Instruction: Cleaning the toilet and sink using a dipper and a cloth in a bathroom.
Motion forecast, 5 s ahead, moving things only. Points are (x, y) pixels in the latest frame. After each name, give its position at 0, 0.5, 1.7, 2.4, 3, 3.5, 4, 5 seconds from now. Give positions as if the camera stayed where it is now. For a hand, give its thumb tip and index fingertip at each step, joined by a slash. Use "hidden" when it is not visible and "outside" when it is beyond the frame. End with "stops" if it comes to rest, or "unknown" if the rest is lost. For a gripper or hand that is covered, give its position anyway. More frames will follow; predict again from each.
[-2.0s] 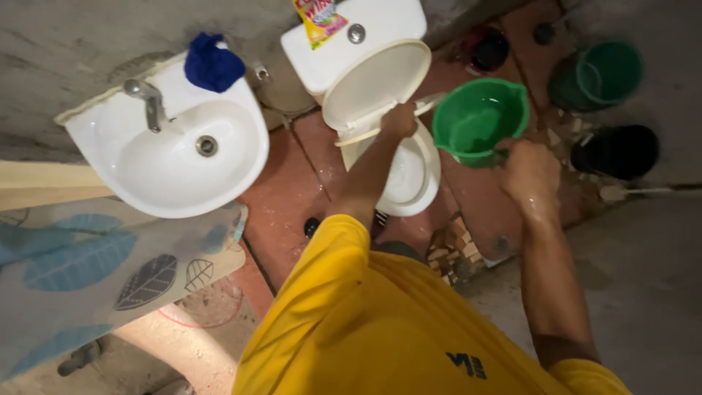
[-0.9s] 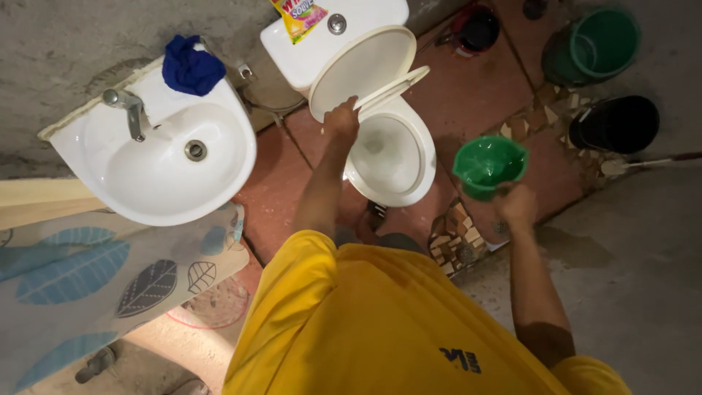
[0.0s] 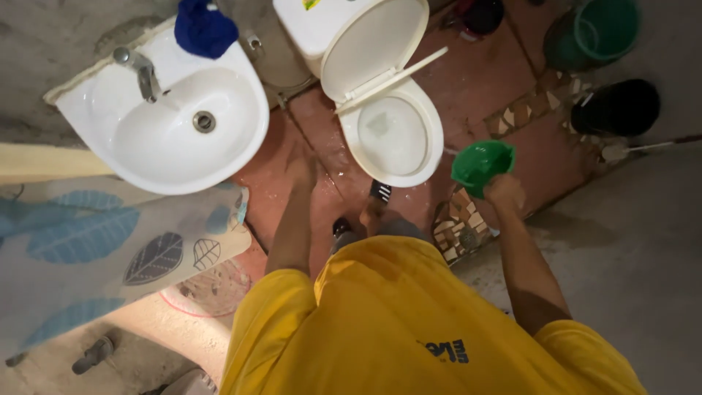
green plastic dipper: (483, 167) (444, 176) (489, 145) (493, 87) outside (478, 7) (468, 84) (483, 51)
cream toilet seat ring: (392, 80) (392, 80) (394, 87) (380, 53) (375, 51) (393, 103) hidden hidden
cream toilet lid: (374, 44) (374, 44) (374, 44) (374, 44) (370, 43) (390, 94) (393, 109) (392, 111)
left hand: (320, 153)/(303, 143) (285, 240)/(264, 231) (401, 114)/(394, 91) (362, 46)/(347, 11) (388, 7)/outside (420, 103)/(424, 86) (431, 129)/(430, 109) (428, 84)/(425, 91)
right hand: (488, 188)/(490, 182) (450, 196)/(455, 195) (503, 180)/(504, 172) (518, 129)/(516, 115) outside (497, 47)/(501, 27) (498, 116)/(487, 102) (504, 111)/(500, 84)

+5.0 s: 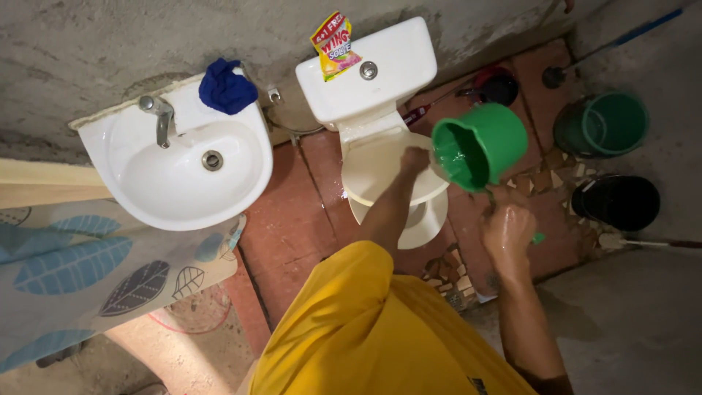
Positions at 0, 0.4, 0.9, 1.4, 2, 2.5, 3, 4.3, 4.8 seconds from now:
green plastic dipper: (479, 147) (462, 162) (473, 43) (422, 126) (183, 152) (181, 153) (189, 161) (189, 161) (181, 162)
chrome faucet knob: (147, 103) (147, 103) (147, 103) (147, 103) (137, 86) (128, 92) (118, 99) stops
left hand: (431, 151)/(428, 156) (419, 142)/(417, 160) (412, 60)/(411, 50) (283, 100)/(283, 96) (150, 99)/(138, 75) (158, 86)/(140, 86) (142, 126)/(149, 129) (204, 164)/(207, 166) (186, 184)/(192, 188)
right hand: (489, 210)/(489, 185) (481, 213)/(480, 189) (472, 148)/(472, 123) (433, 175)/(437, 164) (208, 183)/(209, 157) (206, 185)/(197, 163) (196, 138)/(193, 144) (196, 187)/(221, 192) (203, 182)/(225, 188)

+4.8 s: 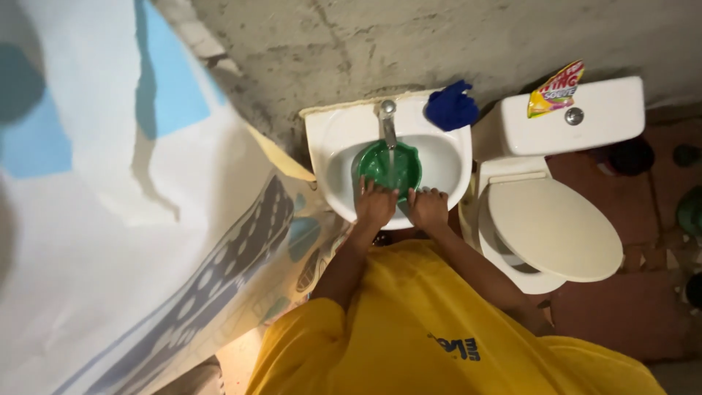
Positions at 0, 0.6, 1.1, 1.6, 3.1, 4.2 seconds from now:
left hand: (397, 190)/(387, 194) (404, 208)/(397, 198) (403, 204)/(392, 199) stops
right hand: (410, 191)/(419, 200) (410, 189)/(418, 200) (410, 188)/(418, 200) (410, 188)/(418, 200) (407, 187)/(417, 198) (409, 184)/(420, 176)

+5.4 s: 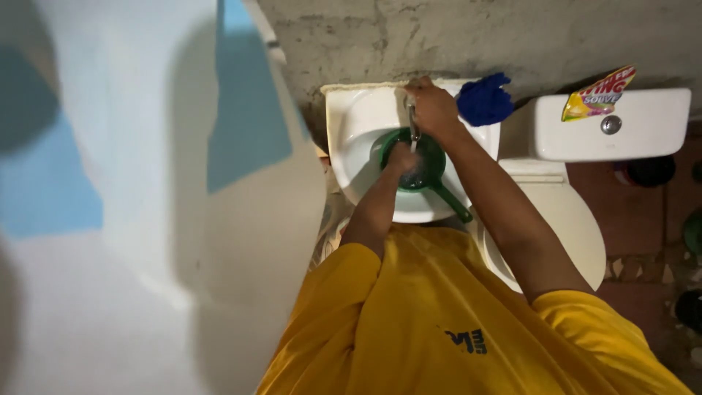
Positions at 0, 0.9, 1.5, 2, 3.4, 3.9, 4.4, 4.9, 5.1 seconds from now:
green plastic dipper: (411, 160) (411, 160) (408, 161) (432, 163) outside (673, 290) (691, 271) (632, 300) (608, 307)
left hand: (419, 155)/(416, 159) (413, 171)/(408, 155) (388, 165)/(387, 167) (392, 190)/(385, 186) (675, 167)/(664, 162) (583, 269)/(578, 261) (602, 216)/(591, 222) (568, 260)/(561, 264) (539, 272)/(533, 275)
right hand: (414, 106)/(402, 85) (432, 152)/(444, 151) (427, 200)/(427, 198) (455, 205)/(456, 201) outside/(699, 273) (683, 338)/(682, 331) (691, 323)/(685, 318) (640, 350)/(638, 350) (615, 356)/(617, 353)

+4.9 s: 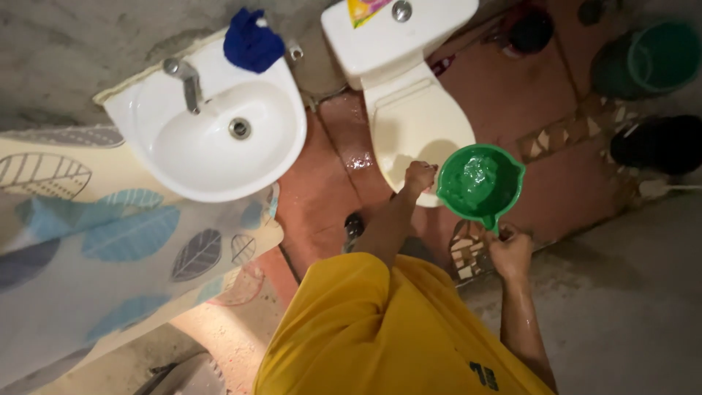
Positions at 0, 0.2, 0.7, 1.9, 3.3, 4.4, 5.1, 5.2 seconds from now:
green plastic dipper: (479, 182) (460, 199) (393, 181) (411, 152) (388, 165) (196, 137) stops
left hand: (436, 165)/(435, 171) (415, 188)/(412, 194) (366, 182)/(368, 193) (237, 178)/(212, 168) (241, 176)/(228, 172) (142, 84)/(112, 59) (166, 65)/(144, 62) (162, 60)/(141, 60)
right hand: (489, 230)/(491, 230) (468, 245)/(474, 240) (399, 232)/(409, 218) (418, 189)/(411, 185) (393, 214)/(402, 201) (232, 162)/(242, 143) (210, 126)/(204, 127) (209, 126)/(206, 128)

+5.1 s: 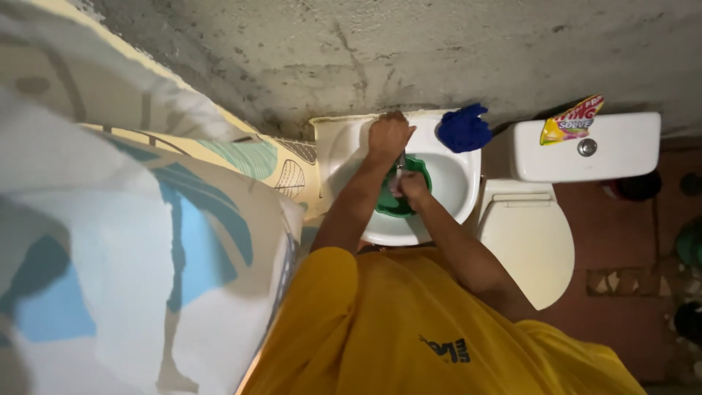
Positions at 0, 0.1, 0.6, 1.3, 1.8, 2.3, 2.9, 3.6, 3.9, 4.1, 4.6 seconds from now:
green plastic dipper: (401, 187) (401, 187) (401, 187) (407, 192) (404, 190) (406, 189) (405, 187) (415, 194) (481, 205) (528, 225) (498, 261)
left hand: (416, 131)/(398, 122) (419, 128)/(399, 120) (399, 176)/(404, 178) (395, 172)/(399, 172) (412, 129)/(399, 117) (406, 135)/(406, 120) (404, 133)/(405, 118) (404, 131)/(408, 126) (410, 132)/(416, 120) (393, 161)/(394, 162) (416, 180)/(418, 188)
right hand: (397, 180)/(391, 178) (393, 178)/(390, 178) (409, 190)/(407, 187) (420, 213)/(426, 223) (421, 216)/(429, 208) (421, 217)/(429, 207) (420, 216)/(429, 207) (436, 226)/(443, 224) (497, 248)/(498, 247) (540, 268)/(548, 265) (505, 290)/(511, 291)

